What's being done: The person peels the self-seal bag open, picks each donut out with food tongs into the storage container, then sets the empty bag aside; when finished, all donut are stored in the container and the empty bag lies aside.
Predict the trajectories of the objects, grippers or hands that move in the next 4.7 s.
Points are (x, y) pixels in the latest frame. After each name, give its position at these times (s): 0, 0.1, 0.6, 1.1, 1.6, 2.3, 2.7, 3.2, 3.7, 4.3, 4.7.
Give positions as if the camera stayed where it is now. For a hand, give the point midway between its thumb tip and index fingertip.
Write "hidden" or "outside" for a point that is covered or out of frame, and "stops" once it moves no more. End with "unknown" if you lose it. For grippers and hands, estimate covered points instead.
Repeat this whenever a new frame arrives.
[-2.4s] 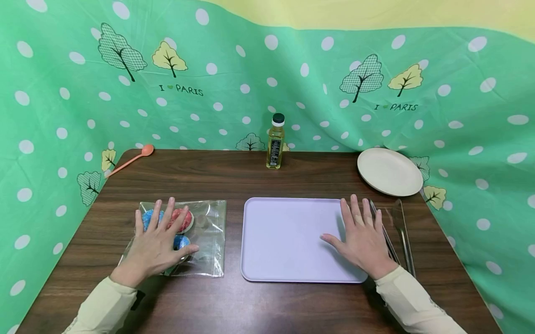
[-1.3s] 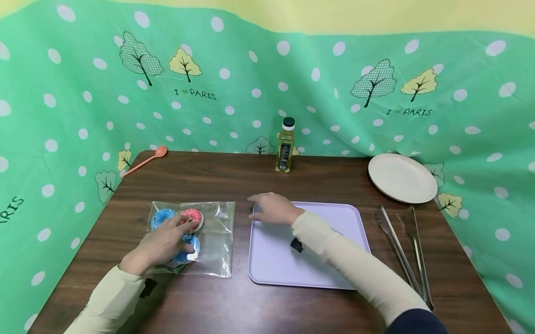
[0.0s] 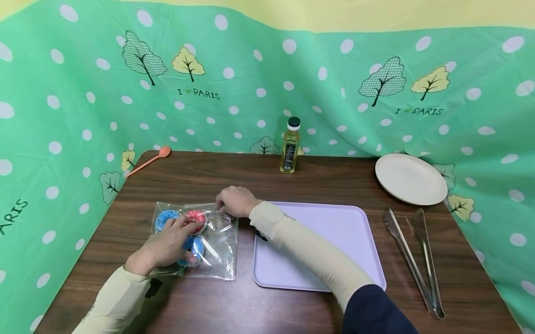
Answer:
right hand: (226, 212) (226, 211) (238, 207) (244, 206) (252, 207) (242, 219) (251, 220) (244, 229) (247, 235) (246, 249) (238, 259)

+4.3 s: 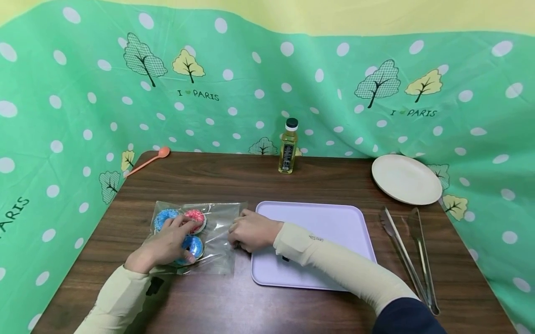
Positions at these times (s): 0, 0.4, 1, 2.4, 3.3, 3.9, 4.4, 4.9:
metal food tongs: (414, 254) (414, 254) (414, 254) (413, 253) (414, 254) (415, 253) (416, 243) (399, 227)
left hand: (206, 243) (205, 240) (204, 238) (215, 228) (204, 222) (205, 232) stops
right hand: (244, 247) (236, 258) (245, 264) (413, 251) (425, 271) (427, 274) (433, 257) (414, 244)

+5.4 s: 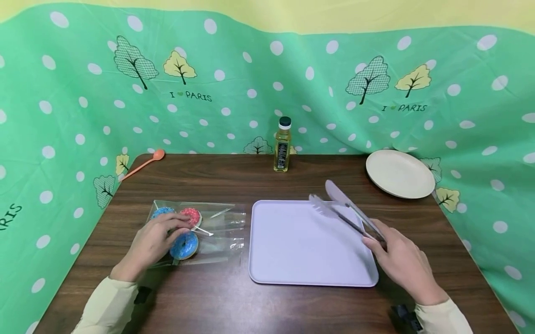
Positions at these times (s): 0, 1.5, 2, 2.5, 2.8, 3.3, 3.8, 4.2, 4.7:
metal food tongs: (355, 220) (254, 226) (241, 221) (232, 219) (229, 218) (234, 218) (244, 218) (259, 220) (294, 219)
red sprinkled donut: (190, 218) (190, 218) (190, 218) (190, 218) (190, 218) (194, 217) (204, 215) (219, 215) (254, 208)
right hand: (374, 231) (274, 231) (262, 227) (251, 225) (248, 225) (254, 225) (266, 224) (284, 225) (320, 229)

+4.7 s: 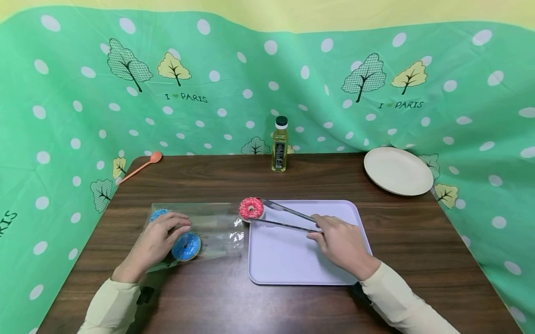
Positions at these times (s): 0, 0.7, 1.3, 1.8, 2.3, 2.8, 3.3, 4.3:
metal food tongs: (292, 219) (318, 221) (326, 225) (324, 224) (306, 225) (275, 229) (258, 233) (233, 234)
red sprinkled donut: (252, 209) (278, 207) (287, 210) stops
right hand: (318, 228) (345, 234) (355, 239) (353, 236) (332, 235) (299, 235) (279, 235) (257, 232)

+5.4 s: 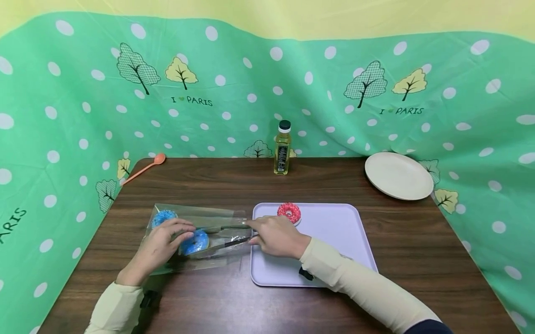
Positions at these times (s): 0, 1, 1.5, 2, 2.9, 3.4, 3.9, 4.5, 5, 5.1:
metal food tongs: (237, 234) (279, 228) (302, 228) (326, 228) (359, 233) (361, 232) (361, 230) (356, 226) (332, 220) (326, 220)
blue sprinkled donut: (194, 242) (239, 226) (263, 220) (286, 215) (322, 216) stops
right hand: (254, 233) (302, 232) (330, 235) (358, 239) (392, 248) (392, 247) (394, 245) (388, 240) (363, 233) (357, 233)

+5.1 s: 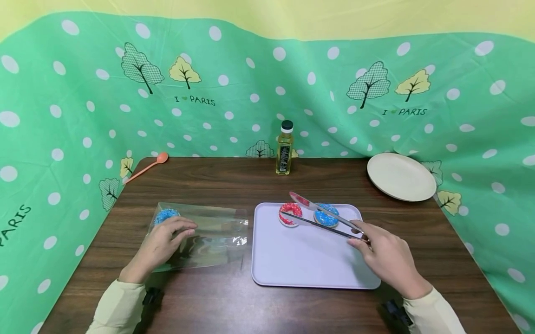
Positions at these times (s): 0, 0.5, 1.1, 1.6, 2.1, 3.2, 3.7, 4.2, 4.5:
metal food tongs: (328, 220) (298, 230) (273, 234) (261, 232) (242, 231) (215, 224) (214, 223) (232, 227) (246, 228)
blue sprinkled donut: (167, 218) (167, 218) (167, 218) (167, 218) (167, 218) (167, 218) (171, 218) (192, 221) (205, 223)
right hand: (359, 233) (324, 236) (297, 237) (280, 236) (260, 232) (228, 228) (230, 226) (250, 229) (265, 232)

